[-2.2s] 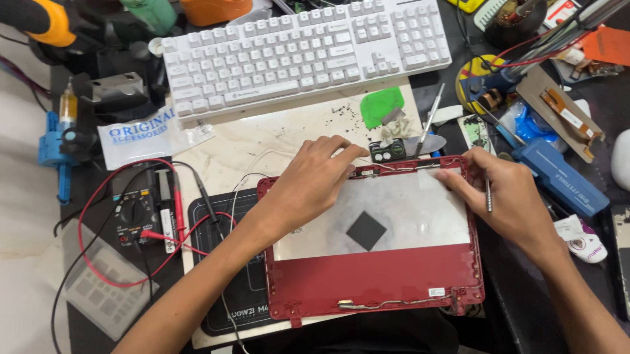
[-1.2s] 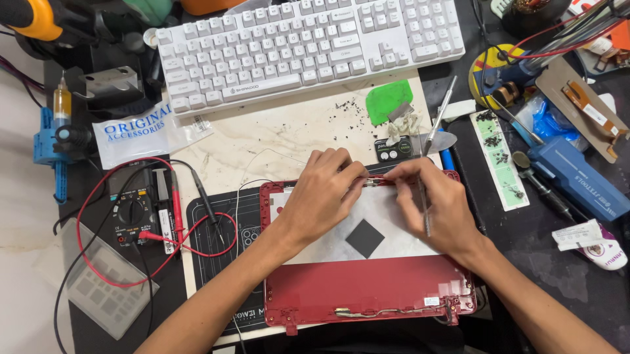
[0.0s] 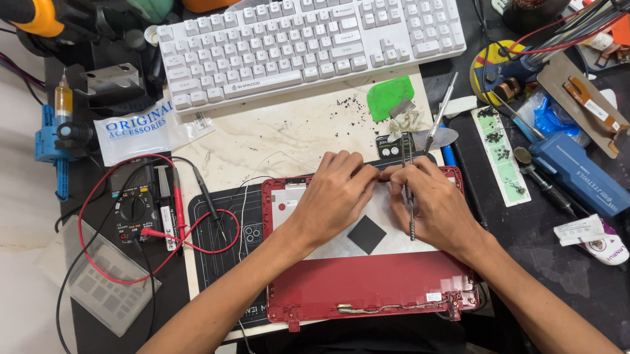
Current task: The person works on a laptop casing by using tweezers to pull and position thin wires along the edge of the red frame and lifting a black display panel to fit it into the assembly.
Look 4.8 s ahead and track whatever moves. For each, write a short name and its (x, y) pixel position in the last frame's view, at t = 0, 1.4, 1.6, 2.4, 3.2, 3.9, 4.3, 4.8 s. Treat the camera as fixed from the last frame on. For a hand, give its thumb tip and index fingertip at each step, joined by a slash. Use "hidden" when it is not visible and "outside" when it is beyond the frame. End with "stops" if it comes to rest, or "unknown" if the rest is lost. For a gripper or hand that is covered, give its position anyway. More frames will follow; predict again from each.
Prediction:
metal tweezers: (409, 187) (407, 190) (409, 191) (408, 192) (393, 158) (395, 158) (392, 154) (389, 153)
left hand: (371, 188)/(369, 177) (370, 182)/(369, 173) (370, 182)/(368, 175) (372, 181)/(369, 175) (367, 182)/(365, 177) (357, 185)/(355, 179) (355, 177)/(354, 172) (352, 186)/(358, 178)
right hand: (393, 201)/(397, 188) (390, 203)/(397, 195) (388, 197)/(398, 194) (386, 201)/(400, 197) (378, 178)/(390, 159) (382, 173)/(392, 158) (373, 179)/(388, 155) (374, 178)/(388, 156)

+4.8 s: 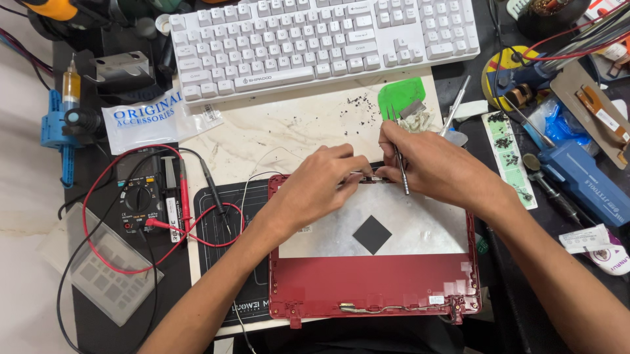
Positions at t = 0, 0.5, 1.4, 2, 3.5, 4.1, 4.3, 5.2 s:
metal tweezers: (398, 150) (393, 157) (398, 150) (400, 152) (391, 151) (386, 147) (384, 150) (382, 151)
left hand: (357, 182)/(364, 175) (360, 174)/(362, 166) (355, 175)/(358, 171) (356, 175)/(356, 170) (349, 182)/(344, 178) (354, 190)/(351, 186) (354, 186)/(350, 182) (353, 181)/(343, 178)
right hand: (381, 175)/(396, 154) (380, 176)/(390, 153) (378, 177)/(395, 155) (377, 177)/(397, 156) (372, 178)/(392, 155) (367, 175)/(384, 153) stops

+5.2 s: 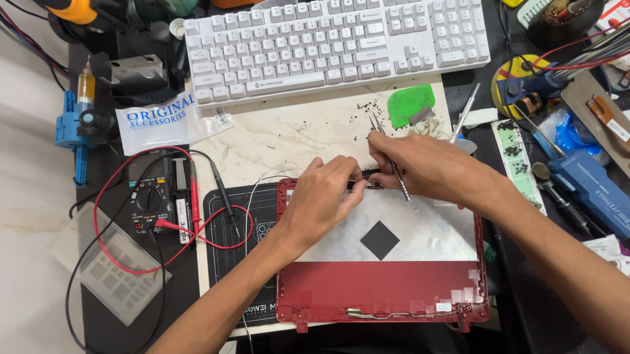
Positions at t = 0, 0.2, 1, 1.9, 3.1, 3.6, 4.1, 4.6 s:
metal tweezers: (391, 157) (390, 157) (388, 154) (382, 158) (383, 160) (386, 198) (384, 201) (382, 202)
thin white wire: (252, 196) (252, 195) (251, 198) (250, 201) (248, 207) (248, 211) (239, 306) (238, 319)
left hand: (362, 186)/(352, 183) (362, 185)/(352, 182) (354, 188)/(345, 186) (355, 186)/(344, 180) (337, 185)/(332, 182) (335, 185)/(334, 180) (334, 190)/(335, 187) (328, 180)/(334, 173)
right hand: (373, 183)/(389, 160) (373, 184)/(388, 160) (373, 184)/(386, 160) (364, 189)/(379, 163) (363, 183)/(380, 163) (364, 205)/(379, 203) (361, 208)/(374, 201) (359, 209)/(372, 203)

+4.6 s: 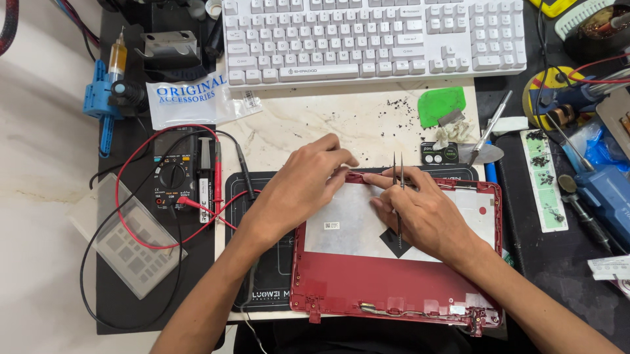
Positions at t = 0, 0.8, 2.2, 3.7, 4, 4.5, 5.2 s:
metal tweezers: (399, 200) (401, 200) (401, 200) (400, 198) (398, 198) (390, 196) (385, 193)
thin white wire: (243, 303) (275, 264) (279, 247) (288, 248) (288, 247) (278, 243) (277, 238)
left hand: (346, 172)/(352, 166) (351, 178)/(352, 174) (341, 184)/(341, 179) (349, 178)/(343, 175) (351, 182)/(345, 177) (352, 178)/(349, 172) (346, 178)/(343, 171)
right hand: (373, 204)/(389, 199) (375, 205)/(391, 200) (373, 205)/(389, 198) (374, 204)/(388, 196) (373, 203)/(387, 196) (376, 202)/(385, 196) (374, 201)/(377, 193)

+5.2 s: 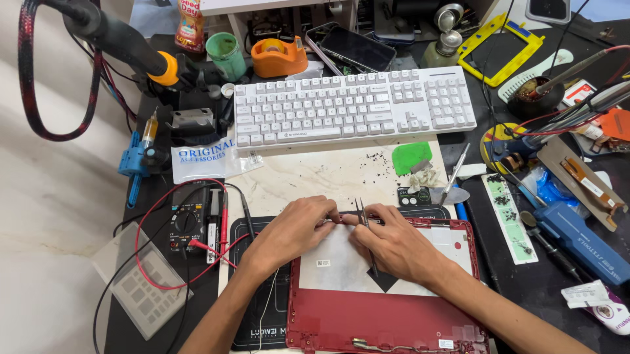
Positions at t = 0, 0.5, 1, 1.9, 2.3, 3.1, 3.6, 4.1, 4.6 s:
metal tweezers: (367, 236) (367, 241) (365, 238) (367, 238) (368, 237) (372, 236) (356, 185) (338, 156) (336, 156)
thin white wire: (274, 281) (275, 280) (275, 278) (280, 278) (285, 272) (278, 278) (276, 274) stops
left hand: (333, 224)/(331, 219) (333, 225)/(332, 219) (332, 223)/(331, 218) (328, 218)/(325, 214) (330, 214)/(327, 210) (314, 214)/(309, 214) (311, 214)/(307, 213) stops
right hand: (359, 244)/(360, 236) (353, 246)/(360, 238) (344, 242)/(354, 234) (347, 241)/(346, 230) (350, 238)/(356, 232) (348, 240)/(358, 233) (329, 206)/(339, 152) (308, 177)/(322, 129) (306, 176)/(321, 129)

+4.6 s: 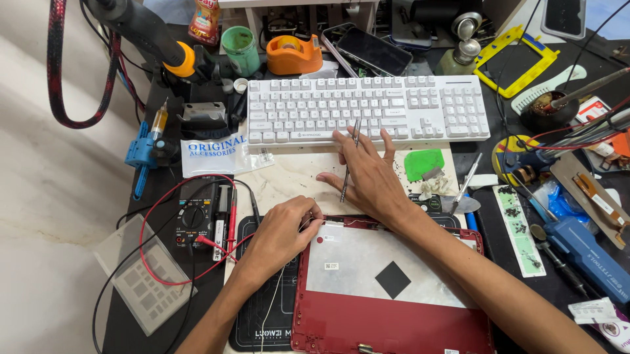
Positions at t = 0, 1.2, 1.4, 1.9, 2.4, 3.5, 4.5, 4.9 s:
metal tweezers: (350, 160) (366, 242) (363, 241) (360, 242) (359, 240) (361, 239) (360, 241) (356, 242)
thin white wire: (281, 277) (282, 281) (285, 278) (299, 280) (299, 283) (274, 306) (280, 294) (278, 306)
left hand: (318, 219)/(314, 219) (316, 221)/(313, 216) (316, 223)/(313, 219) (321, 224)/(316, 222) (320, 224)/(315, 217) (321, 225)/(316, 213) (313, 224)/(308, 216) (314, 233)/(302, 218)
right hand: (318, 179)/(336, 132) (347, 245)/(357, 242) (345, 249)/(356, 242) (344, 247)/(353, 240) (347, 248)/(352, 241) (344, 246)/(354, 240) (342, 250)/(353, 241) (341, 252)/(349, 241)

